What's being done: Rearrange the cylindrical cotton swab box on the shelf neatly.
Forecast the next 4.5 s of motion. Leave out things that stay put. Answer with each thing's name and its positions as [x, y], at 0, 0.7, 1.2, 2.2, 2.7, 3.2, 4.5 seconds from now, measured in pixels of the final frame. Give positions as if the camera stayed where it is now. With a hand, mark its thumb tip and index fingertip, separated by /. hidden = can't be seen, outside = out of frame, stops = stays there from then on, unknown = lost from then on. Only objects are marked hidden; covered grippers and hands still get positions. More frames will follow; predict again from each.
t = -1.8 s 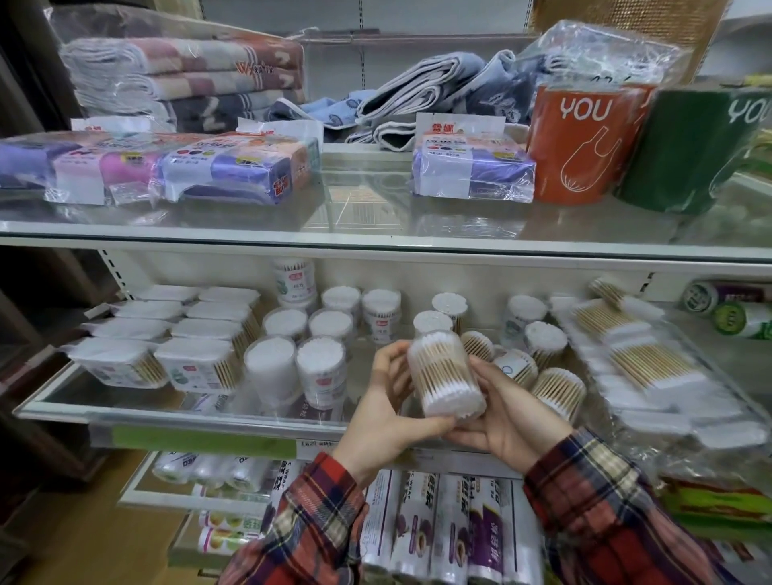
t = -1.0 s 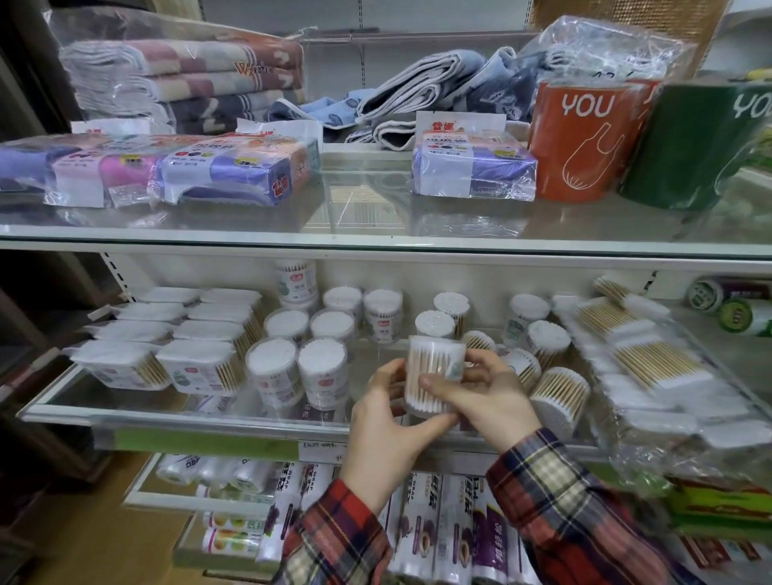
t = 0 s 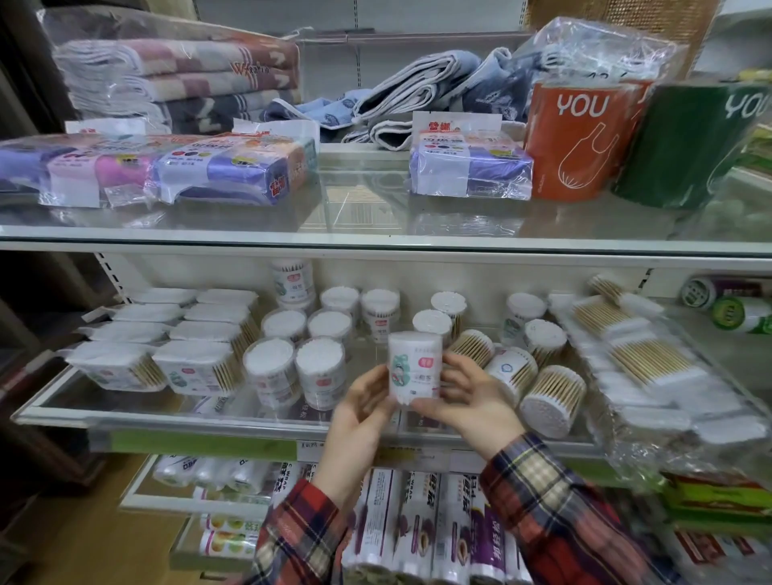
cotton swab tub with green and red label: [415, 367] [384, 348] [379, 338] [378, 337] stops
cotton swab tub with green and red label: [522, 314] [522, 314] [522, 314] [522, 314] [522, 314] [527, 313] [498, 322]
left hand: [397, 397]/[393, 366] [405, 385]/[392, 368] [408, 370]/[387, 347] [408, 368]/[367, 348] [458, 357]/[438, 330] [515, 349]/[504, 332] [458, 313]/[484, 323]
right hand: [413, 408]/[433, 357] [384, 375]/[399, 345] [380, 383]/[394, 342] [383, 386]/[396, 340] [504, 294]/[499, 288] [514, 305]/[538, 302] [506, 327]/[528, 294]

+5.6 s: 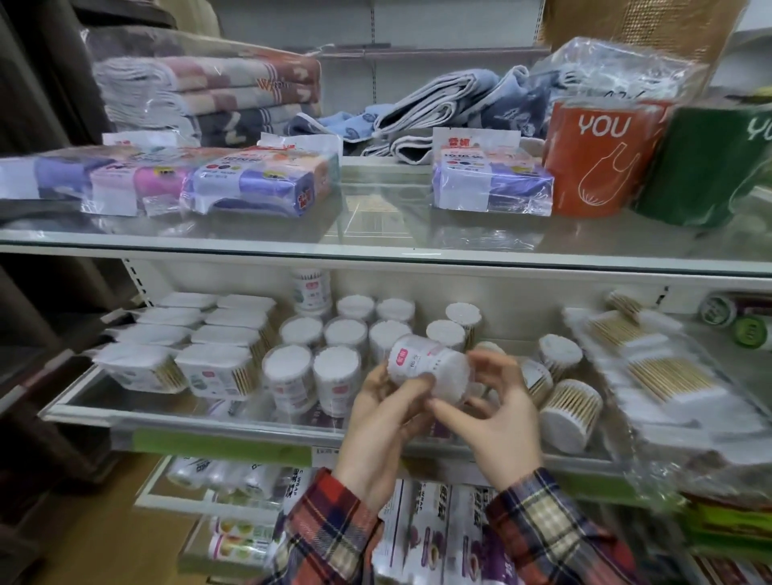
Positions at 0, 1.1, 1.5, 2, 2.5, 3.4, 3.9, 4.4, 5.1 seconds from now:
cotton swab tub with green and red label: [428, 368] [403, 384] [401, 383] [394, 379] [386, 379] hidden hidden hidden [411, 374]
cotton swab tub with pink label: [463, 320] [463, 320] [463, 320] [463, 320] [463, 320] [467, 320] [478, 315] [523, 321] [489, 389]
left hand: [432, 383]/[422, 360] [433, 413]/[380, 362] [417, 408]/[385, 382] [422, 421]/[396, 388] [413, 424]/[389, 388] [473, 296]/[460, 285] [497, 304]/[478, 311] [560, 301]/[520, 304] [467, 350]/[480, 354]
right hand: [425, 406]/[463, 358] [415, 397]/[435, 363] [405, 414]/[425, 374] [395, 406]/[413, 369] [385, 401]/[406, 370] [517, 317]/[513, 308] [525, 322]/[518, 319] [550, 318]/[541, 311] [518, 371]/[481, 361]

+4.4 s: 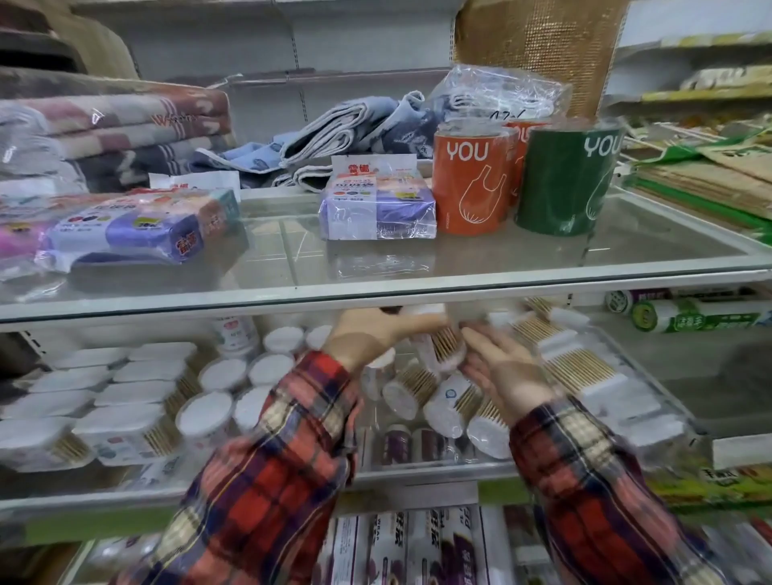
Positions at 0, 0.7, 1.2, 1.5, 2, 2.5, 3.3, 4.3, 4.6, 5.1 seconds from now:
cotton swab tub with pink label: [437, 339] [410, 412] [413, 426] [407, 423] [398, 417] [414, 414] [406, 437] [413, 358] [419, 318] [410, 334]
left hand: [460, 318]/[431, 323] [383, 376]/[397, 379] [419, 400]/[434, 375] [413, 392]/[426, 368] [382, 367]/[402, 363] [384, 422]/[388, 395] [403, 446]/[397, 407] [410, 366]/[403, 333] [404, 301]/[410, 300] [392, 322]/[398, 335]
right hand: [463, 332]/[457, 325] [435, 390]/[405, 383] [425, 386]/[389, 407] [448, 397]/[400, 414] [435, 427]/[421, 410] [445, 387]/[432, 384] [406, 394]/[417, 390] [428, 368]/[432, 325] [415, 316]/[424, 302] [408, 351]/[422, 336]

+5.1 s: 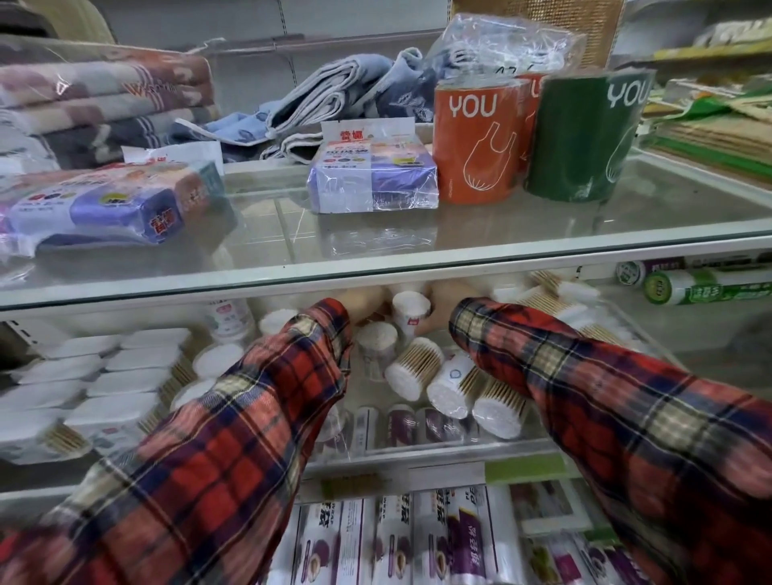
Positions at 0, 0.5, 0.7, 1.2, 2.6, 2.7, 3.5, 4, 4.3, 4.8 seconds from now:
cotton swab tub with pink label: [378, 349] [378, 349] [378, 349] [377, 357] [391, 385] [394, 391] [391, 397] [378, 396] [375, 391] [361, 381]
left hand: [393, 301]/[400, 314] [392, 295]/[399, 311] [395, 292]/[397, 310] [398, 346]/[382, 321] [375, 349]/[389, 306] [379, 353]/[398, 310] [377, 400]/[384, 327] [377, 408]/[372, 343] [387, 413]/[372, 352] [367, 356]/[361, 321]
right hand: [410, 331]/[424, 315] [414, 329]/[423, 326] [420, 323]/[420, 317] [388, 384]/[421, 351] [400, 419]/[415, 335] [399, 417]/[414, 341] [434, 386]/[433, 321] [438, 360]/[430, 326] [431, 373]/[428, 346] [400, 338]/[406, 304]

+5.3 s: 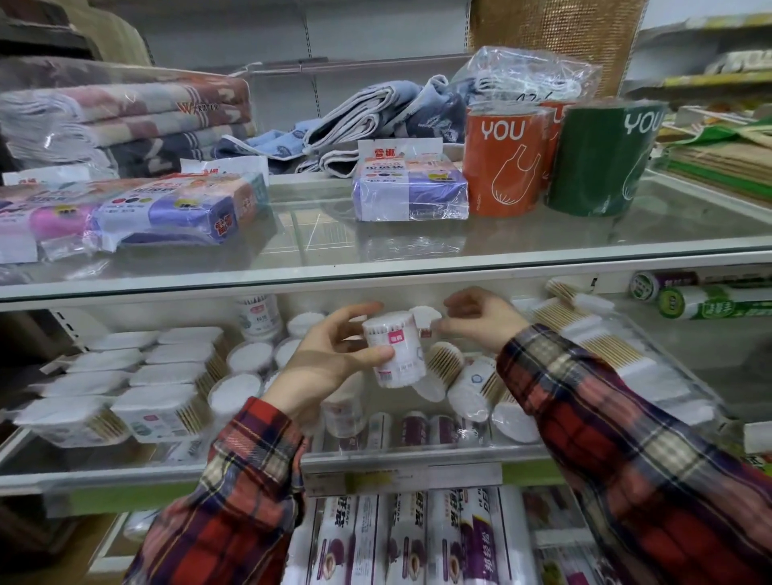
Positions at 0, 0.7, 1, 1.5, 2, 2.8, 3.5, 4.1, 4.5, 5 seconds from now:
cotton swab tub with pink label: [394, 349] [380, 329] [416, 349] [444, 357] [463, 345] [439, 352] [437, 352] [429, 354] [435, 354] [430, 345]
clear tub of wooden cotton swabs: [438, 370] [445, 336] [488, 308] [513, 313] [518, 313] [515, 319] [507, 321] [505, 321] [505, 323] [496, 324]
left hand: [389, 351]/[385, 307] [382, 335]/[380, 300] [414, 353]/[408, 315] [433, 377]/[419, 336] [461, 353]/[439, 326] [419, 358]/[437, 335] [440, 354]/[436, 331] [433, 349]/[414, 356] [427, 352]/[421, 346] [430, 323]/[400, 317]
right hand: [427, 326]/[443, 308] [431, 352]/[454, 316] [463, 325]/[497, 299] [478, 339]/[512, 285] [481, 339]/[514, 284] [479, 342]/[515, 290] [478, 347]/[511, 293] [476, 346]/[509, 293] [477, 349]/[508, 296] [467, 356]/[496, 292]

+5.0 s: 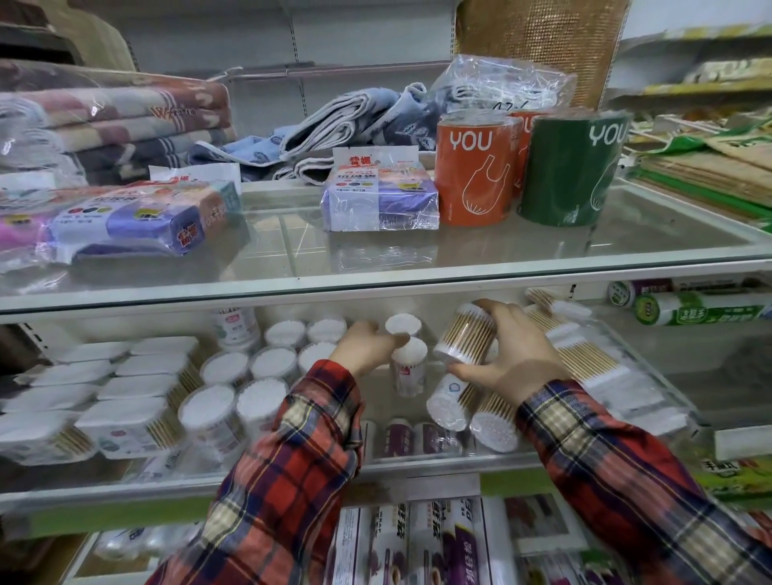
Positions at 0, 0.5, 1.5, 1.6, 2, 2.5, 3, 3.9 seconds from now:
clear tub of wooden cotton swabs: [466, 337] [422, 360] [414, 380] [409, 386] [417, 394] [418, 396] [400, 404] [405, 395]
left hand: [408, 332]/[380, 325] [393, 319]/[409, 340] [402, 387]/[426, 365] [399, 390]/[432, 367] [404, 389]/[442, 379] [428, 423]/[403, 355] [407, 428]/[396, 378] [417, 414]/[387, 370]
right hand: [444, 366]/[473, 300] [411, 402]/[424, 324] [443, 397]/[428, 333] [451, 369]/[424, 336] [441, 371]/[409, 354] [430, 359]/[418, 354] [405, 413]/[406, 376] [447, 400]/[444, 356]

